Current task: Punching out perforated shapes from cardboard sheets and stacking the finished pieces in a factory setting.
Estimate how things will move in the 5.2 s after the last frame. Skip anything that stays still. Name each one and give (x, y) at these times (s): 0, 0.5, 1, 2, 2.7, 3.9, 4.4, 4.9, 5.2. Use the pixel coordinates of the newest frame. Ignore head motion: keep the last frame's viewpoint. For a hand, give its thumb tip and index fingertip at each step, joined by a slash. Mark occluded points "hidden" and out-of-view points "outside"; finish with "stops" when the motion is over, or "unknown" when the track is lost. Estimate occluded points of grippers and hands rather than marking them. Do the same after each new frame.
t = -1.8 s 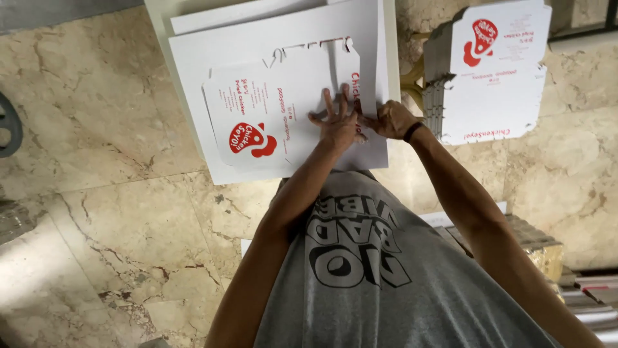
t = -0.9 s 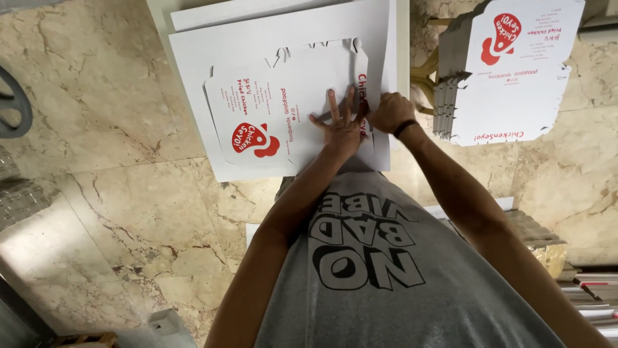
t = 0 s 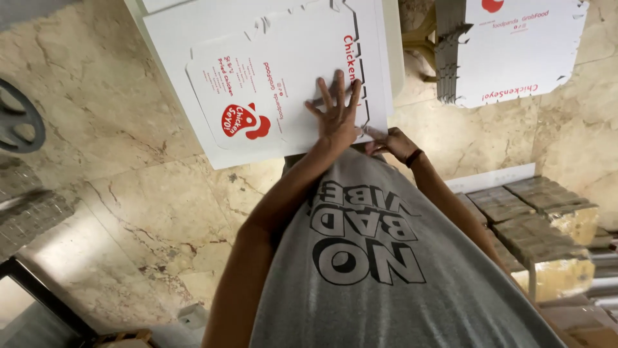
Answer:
white cardboard sheet border: (275, 75) (275, 71) (266, 66) (275, 76) (275, 77) (273, 69) (284, 67) (279, 71) (260, 50)
left hand: (359, 131)/(358, 83) (356, 123)/(358, 75) (334, 113)/(352, 74) (287, 136)/(305, 100) (282, 127)/(306, 95) (228, 128)/(192, 103) (221, 128)/(195, 123) (199, 136)/(172, 126) (176, 135)/(135, 127)
right hand: (365, 130)/(364, 139) (372, 135)/(371, 147) (350, 122)/(353, 136) (301, 135)/(299, 152) (294, 137)/(287, 155) (355, 113)/(362, 114) (356, 76)/(382, 69) (362, 56)/(383, 35) (373, 39)/(399, 10)

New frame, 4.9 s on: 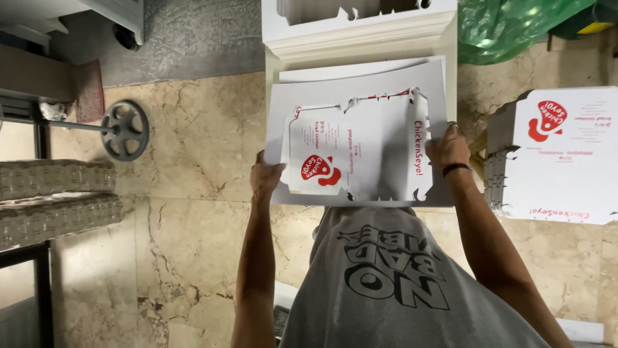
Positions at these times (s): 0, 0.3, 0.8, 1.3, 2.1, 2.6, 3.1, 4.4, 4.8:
white cardboard sheet border: (359, 137) (356, 114) outside outside outside stops
printed die-cut box blank: (357, 150) (357, 150) (357, 150) (357, 150) (357, 150) (358, 152) (462, 159) (574, 145) (574, 145)
printed perforated cardboard sheet: hidden hidden (353, 93) (353, 93) (353, 93) (353, 93) (353, 93) (353, 93) (356, 118)
left hand: (284, 164)/(267, 153) (274, 153)/(252, 138) outside outside (295, 96)/(275, 69) (303, 162)/(285, 150) (402, 116)/(418, 89) (337, 137)/(319, 131) (303, 153)/(278, 148)
right hand: (428, 143)/(447, 133) (442, 126)/(466, 112) outside outside (430, 92)/(441, 75) (416, 159)/(434, 149) (519, 216)/(528, 216) (475, 191)/(478, 189) (469, 148)/(467, 159)

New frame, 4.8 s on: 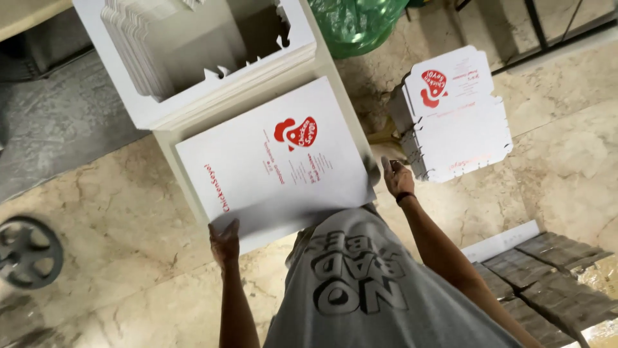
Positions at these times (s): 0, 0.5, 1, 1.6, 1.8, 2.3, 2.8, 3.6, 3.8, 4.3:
printed perforated cardboard sheet: (275, 162) (269, 163) (269, 166) (278, 166) (284, 165) (289, 165) (286, 163) (285, 164) (281, 165) (276, 167)
left hand: (238, 221)/(211, 225) (240, 218)/(216, 221) (240, 221)/(212, 226) (229, 228)/(207, 230) (225, 236)/(209, 232) (202, 158)/(184, 136) (202, 156)/(190, 143) (194, 154)/(189, 142) (187, 151)/(186, 142) (192, 150)/(183, 143)
right hand: (383, 158)/(386, 164) (406, 80)/(418, 59) (406, 71)/(409, 58) (367, 174)/(371, 173) (364, 170)/(370, 169) (359, 175)/(366, 173) (356, 174)/(364, 173) (354, 175)/(365, 174) (357, 178)/(363, 173) (352, 175)/(361, 173)

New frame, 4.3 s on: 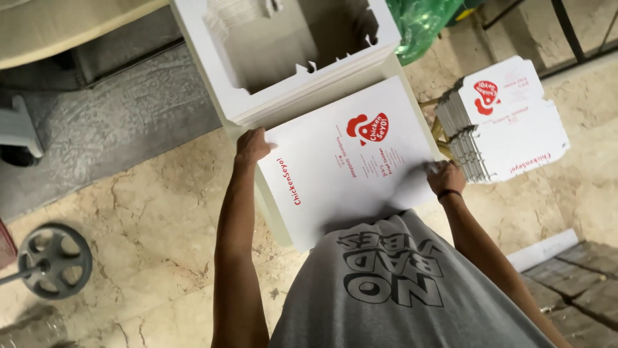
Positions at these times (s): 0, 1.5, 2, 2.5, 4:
printed perforated cardboard sheet: (348, 162) (347, 166) (356, 171) (361, 180) (364, 185)
left hand: (275, 143)/(264, 137) (284, 211)/(279, 213) (312, 254)/(294, 243) (322, 259)/(304, 249) (400, 179)/(395, 148)
right hand: (429, 168)/(435, 167) (430, 171)/(435, 169) (440, 175)/(443, 176) (442, 195)/(439, 195) (404, 133)/(421, 138)

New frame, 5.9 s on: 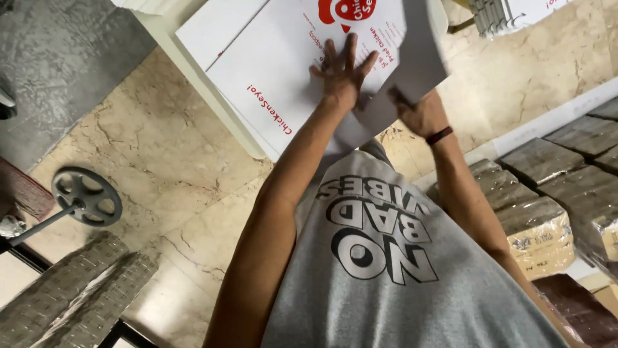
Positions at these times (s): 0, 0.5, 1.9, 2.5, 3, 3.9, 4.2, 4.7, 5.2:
printed perforated cardboard sheet: (326, 63) (324, 59) (338, 77) (337, 82) (351, 62) (354, 58) (350, 73) (326, 23) (315, 68)
left hand: (355, 97)/(376, 51) (346, 96)/(359, 80) (322, 141)/(327, 98) (316, 138)/(330, 95) (318, 128)/(326, 86) (299, 52)/(277, 12) (297, 37)/(279, 17) (265, 88)/(265, 75) (340, 135)/(343, 128)
right hand: (389, 92)/(395, 88) (381, 144)/(387, 144) (343, 152)/(338, 149) (335, 153)/(332, 148) (353, 147)/(339, 142) (328, 155)/(343, 138) (360, 148)/(362, 149) (434, 109)/(426, 102) outside

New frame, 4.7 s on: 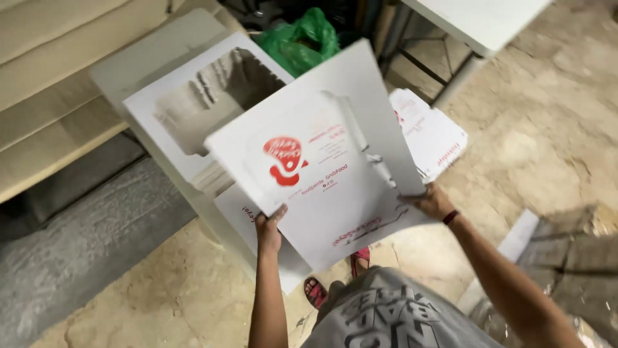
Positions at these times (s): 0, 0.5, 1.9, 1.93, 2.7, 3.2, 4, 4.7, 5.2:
printed perforated cardboard sheet: (323, 162) (318, 192) (311, 201) (311, 200) (311, 198) (309, 195) (318, 197) (309, 200) (317, 201)
left hand: (287, 206)/(286, 201) (345, 234)/(345, 234) (380, 195)/(351, 169) (379, 195)/(351, 169) (365, 186)/(356, 173) (385, 208)/(359, 175) (377, 197)/(362, 168) (371, 194)/(355, 173) (366, 195)/(362, 175)
right hand: (403, 200)/(395, 195) (347, 139)/(343, 119) (360, 176)/(377, 172) (360, 176)/(378, 172) (363, 182)/(381, 178) (391, 197)/(381, 200) (395, 175)/(385, 190) (381, 205)/(390, 211) (385, 184)/(386, 196)

